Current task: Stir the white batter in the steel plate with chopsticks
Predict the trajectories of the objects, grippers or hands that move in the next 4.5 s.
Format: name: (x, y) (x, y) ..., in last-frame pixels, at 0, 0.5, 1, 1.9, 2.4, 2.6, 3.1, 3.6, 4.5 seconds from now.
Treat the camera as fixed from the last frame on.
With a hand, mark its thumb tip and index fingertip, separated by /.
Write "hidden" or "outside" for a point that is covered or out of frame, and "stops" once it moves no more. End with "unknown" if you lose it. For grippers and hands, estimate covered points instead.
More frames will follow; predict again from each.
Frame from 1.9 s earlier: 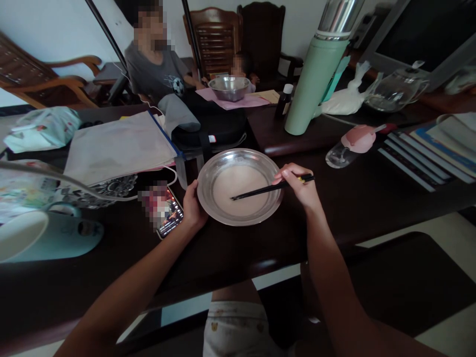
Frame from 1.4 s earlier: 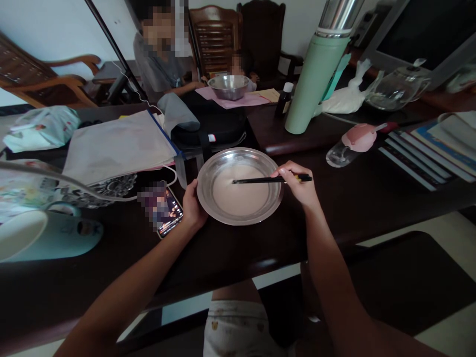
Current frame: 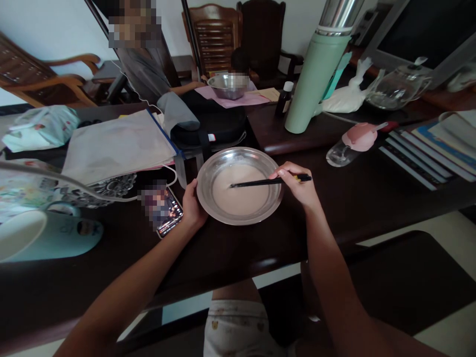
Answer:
right hand: (277, 170)/(273, 180) (283, 164)/(276, 177) (277, 171)/(272, 183) (281, 166)/(275, 177) (280, 169)/(274, 181) (280, 168)/(274, 178) (281, 166)/(275, 179) (277, 170)/(273, 181) (276, 172)/(285, 162)

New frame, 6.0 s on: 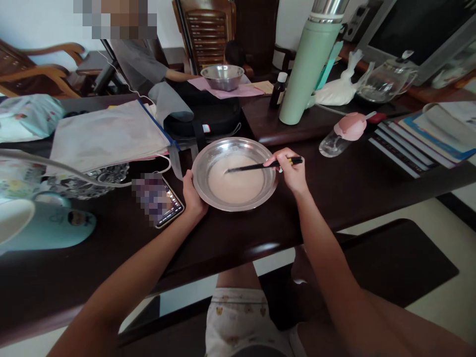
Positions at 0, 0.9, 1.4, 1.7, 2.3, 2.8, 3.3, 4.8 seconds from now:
pair of black chopsticks: (265, 166) (272, 168) (274, 173) (278, 166) (266, 172) (271, 166) (273, 172) (276, 172)
right hand: (279, 150)/(272, 162) (294, 145)/(279, 163) (296, 145)/(281, 165) (300, 145)/(285, 162) (283, 152)/(274, 165) (287, 148)/(276, 164) (291, 146)/(276, 160) (293, 146)/(279, 164)

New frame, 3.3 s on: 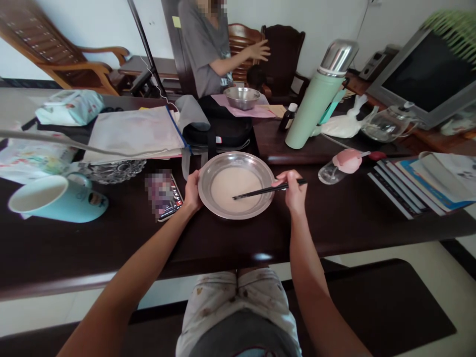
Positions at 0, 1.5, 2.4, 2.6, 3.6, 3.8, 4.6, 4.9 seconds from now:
pair of black chopsticks: (270, 189) (272, 190) (273, 186) (262, 188) (269, 176) (269, 183) (272, 178) (262, 185)
right hand: (289, 170)/(275, 179) (290, 171)/(277, 183) (289, 171)/(275, 184) (275, 177)/(268, 189) (281, 161)/(272, 173) (284, 165)/(273, 181) (285, 165)/(275, 176) (276, 172)/(269, 185)

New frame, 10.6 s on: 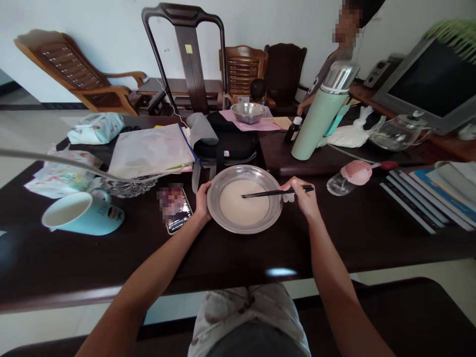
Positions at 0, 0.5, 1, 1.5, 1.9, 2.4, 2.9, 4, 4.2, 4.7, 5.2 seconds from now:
right hand: (290, 179)/(282, 191) (291, 179)/(284, 192) (291, 179)/(283, 193) (290, 180)/(283, 194) (293, 179)/(285, 193) (291, 181)/(284, 195) (289, 182)/(282, 196) (281, 187)/(275, 196) (293, 178)/(284, 193) (292, 180)/(284, 196) (288, 183)/(280, 197)

